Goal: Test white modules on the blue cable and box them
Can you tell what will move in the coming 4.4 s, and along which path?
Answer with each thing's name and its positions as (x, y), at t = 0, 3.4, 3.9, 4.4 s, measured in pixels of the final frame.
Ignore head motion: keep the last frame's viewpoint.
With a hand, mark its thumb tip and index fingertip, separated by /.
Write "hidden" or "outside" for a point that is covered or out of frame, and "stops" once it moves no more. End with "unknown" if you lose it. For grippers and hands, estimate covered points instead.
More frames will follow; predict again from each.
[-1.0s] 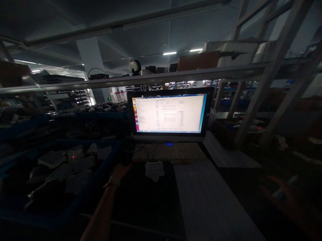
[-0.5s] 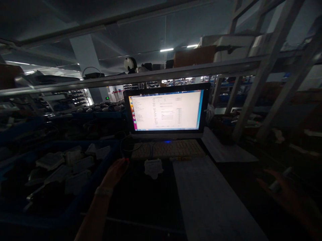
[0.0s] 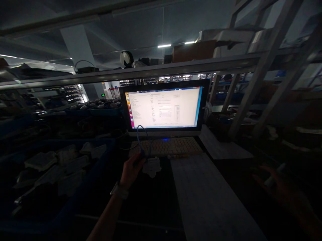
blue cable: (138, 137) (146, 142) (124, 144) (122, 143)
white pen: (275, 175) (273, 175) (281, 177) (291, 178)
left hand: (145, 160)/(144, 155) (146, 166)/(146, 159) (138, 163)/(135, 159) (135, 162)/(132, 158)

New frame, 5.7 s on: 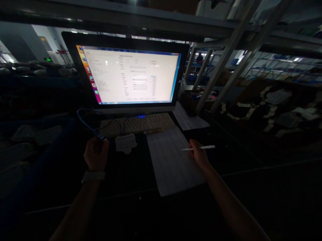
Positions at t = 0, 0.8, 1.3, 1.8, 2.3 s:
blue cable: (84, 121) (87, 120) (87, 122) (90, 121) (82, 128)
white pen: (199, 148) (199, 148) (174, 148) (172, 150) (175, 148)
left hand: (107, 141)/(101, 139) (110, 141)/(104, 138) (109, 141)/(104, 139) (111, 142)/(106, 139) (107, 141)/(86, 133)
right hand: (190, 140)/(190, 149) (190, 140)/(190, 149) (161, 146)/(166, 154) (158, 150)/(164, 155) (162, 144)/(167, 152)

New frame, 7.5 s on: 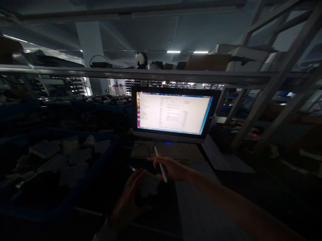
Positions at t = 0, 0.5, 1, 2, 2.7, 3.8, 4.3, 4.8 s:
white plastic module: (148, 184) (158, 170) stops
white pen: (160, 164) (213, 161) (225, 166) (229, 170) (230, 170) (232, 173) stops
left hand: (146, 200)/(144, 172) (157, 180)/(157, 162) (157, 177)/(159, 171) stops
right hand: (158, 177)/(157, 171) (210, 156)/(210, 163) (236, 162)/(229, 167) (237, 163)/(230, 173) (237, 162)/(230, 173) (234, 163)/(231, 174) stops

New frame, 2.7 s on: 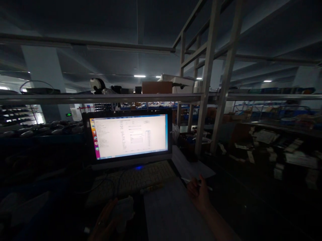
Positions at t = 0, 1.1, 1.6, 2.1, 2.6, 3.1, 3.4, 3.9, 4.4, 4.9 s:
blue cable: (100, 185) (100, 185) (100, 185) (100, 185) (100, 185) (100, 185) (100, 185) (100, 185) (95, 190) (80, 201)
left hand: (119, 227)/(123, 217) (119, 229)/(123, 216) (119, 229)/(123, 218) (120, 228)/(122, 218) (120, 229)/(122, 218) (121, 228)/(122, 218) (120, 229)/(122, 218) (120, 229)/(123, 214) (90, 220)/(82, 235) (92, 218)/(86, 220)

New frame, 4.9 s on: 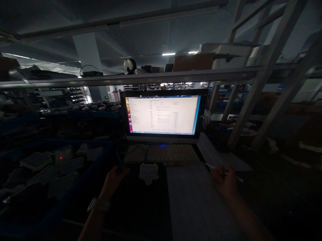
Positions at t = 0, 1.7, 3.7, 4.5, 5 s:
blue cable: (120, 157) (142, 146) (142, 147) (120, 146) (120, 148)
white pen: (224, 172) (274, 198) hidden (281, 198) outside
printed paper sheet: (196, 200) (196, 200) (196, 200) (196, 200) (195, 210)
left hand: (129, 169)/(125, 169) (142, 171)/(142, 164) (142, 171)/(143, 164) (135, 166)/(130, 159) (135, 165)/(129, 159)
right hand: (226, 162)/(223, 174) (253, 194)/(254, 184) unknown

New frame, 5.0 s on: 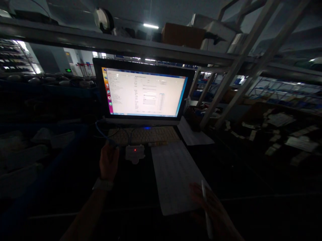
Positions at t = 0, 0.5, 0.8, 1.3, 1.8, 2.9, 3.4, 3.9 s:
white pen: (207, 209) (201, 211) (199, 210) (233, 210) (226, 191) (259, 221) (259, 220) (258, 218)
printed paper sheet: (179, 177) (179, 176) (178, 175) (181, 180) (180, 178) (196, 180) (196, 174) (197, 168)
right hand: (195, 209)/(191, 194) (193, 206)/(184, 198) (193, 205)/(184, 198) (214, 201)/(217, 188) (209, 182)/(215, 189) (233, 203)/(248, 223) unknown

